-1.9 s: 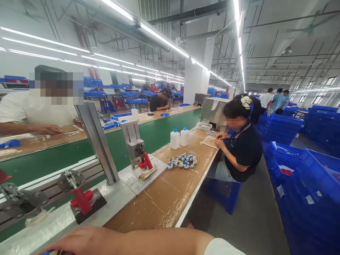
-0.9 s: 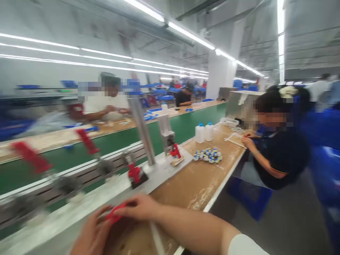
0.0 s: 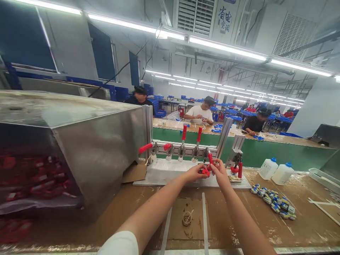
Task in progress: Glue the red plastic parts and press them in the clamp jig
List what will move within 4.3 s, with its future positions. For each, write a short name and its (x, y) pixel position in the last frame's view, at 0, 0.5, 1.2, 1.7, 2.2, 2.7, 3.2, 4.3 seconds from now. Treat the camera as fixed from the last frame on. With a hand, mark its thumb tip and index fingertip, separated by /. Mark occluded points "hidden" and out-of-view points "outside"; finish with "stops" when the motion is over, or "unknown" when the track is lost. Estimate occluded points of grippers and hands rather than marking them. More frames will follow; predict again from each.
red plastic toy car shell: (206, 172) (203, 165) (203, 164) (204, 163) (204, 162) (204, 164) (201, 163) (203, 165)
small red-handled toggle clamp: (211, 159) (211, 157) (209, 158) (209, 158) (209, 159) (208, 163) stops
left hand: (207, 178)/(206, 172) (205, 168)/(203, 163) (206, 165)/(205, 162) (206, 165)/(205, 162) (206, 165)/(205, 162) (206, 166)/(205, 163) (205, 166)/(205, 160) (154, 216)/(154, 217)
right hand: (212, 164)/(213, 162) (213, 160)/(211, 157) (210, 165)/(208, 165) (210, 165)/(209, 165) (210, 166)/(209, 166) (205, 171)/(203, 173) (221, 178)/(220, 172) unknown

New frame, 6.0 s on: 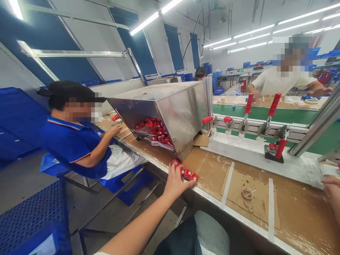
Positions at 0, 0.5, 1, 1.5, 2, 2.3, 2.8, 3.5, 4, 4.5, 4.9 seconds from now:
bunch of red plastic shells: (185, 173) (205, 171) (210, 160) (212, 156) (207, 157) stops
thin glue applicator stick: (250, 193) (250, 193) (250, 193) (250, 193) (250, 193) (251, 190) (251, 196) (252, 195) (272, 167) stops
left hand: (193, 180)/(183, 167) (214, 180)/(208, 167) (220, 170)/(222, 161) (229, 165)/(229, 159) (268, 167)/(268, 163) (266, 167)/(267, 162) (264, 165)/(263, 158) (263, 169)/(266, 161) (263, 174)/(267, 167) stops

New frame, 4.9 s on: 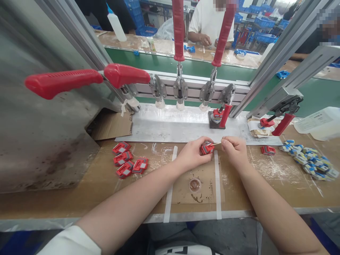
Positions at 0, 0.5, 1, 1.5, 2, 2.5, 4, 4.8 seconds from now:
thin glue applicator stick: (215, 144) (217, 148) (199, 185) (216, 147) (213, 144) (214, 148) (203, 185) (217, 145)
right hand: (222, 141)/(229, 153) (222, 146)/(233, 157) (205, 187)/(215, 187) (220, 144)/(231, 155) (217, 141)/(226, 153) (217, 147)/(230, 156) (205, 175)/(223, 175) (221, 142)/(230, 157)

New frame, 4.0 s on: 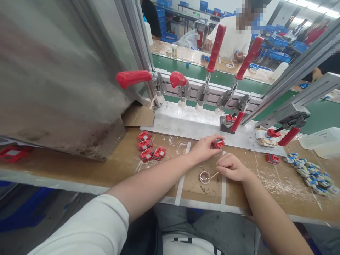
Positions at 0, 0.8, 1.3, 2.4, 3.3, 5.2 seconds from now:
red plastic toy car shell: (218, 144) (219, 146) (219, 146) (224, 142) (225, 144) hidden
thin glue applicator stick: (213, 176) (228, 145) (227, 146) (208, 174) stops
small white and blue plastic insert: hidden hidden hidden (292, 157) (274, 160) hidden
left hand: (221, 151)/(225, 140) (220, 151)/(226, 143) (218, 152)/(226, 143) (227, 149)/(226, 139) (228, 153)/(225, 142) unknown
right hand: (216, 167)/(231, 170) (231, 142)/(238, 156) (232, 143)/(239, 155) (291, 159)/(288, 156) (270, 161)/(269, 153) (232, 129)/(232, 131)

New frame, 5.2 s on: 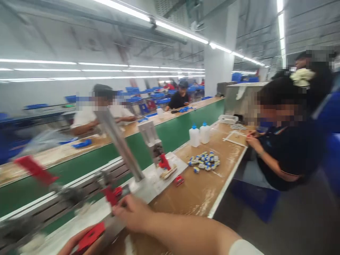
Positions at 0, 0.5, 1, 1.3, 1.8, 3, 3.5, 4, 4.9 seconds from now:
red plastic toy car shell: hidden hidden hidden (109, 206) (114, 197) (116, 197) (111, 201) stops
small red-handled toggle clamp: (111, 198) (105, 198) (96, 198) (93, 200) (87, 205) (110, 200) (112, 198) (111, 199) (108, 202)

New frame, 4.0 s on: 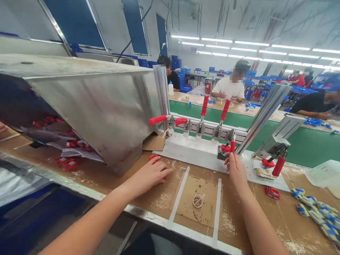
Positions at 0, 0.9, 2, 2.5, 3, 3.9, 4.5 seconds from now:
thin glue applicator stick: (200, 199) (201, 197) (218, 169) stops
left hand: (166, 178)/(175, 173) (217, 179)/(218, 163) stops

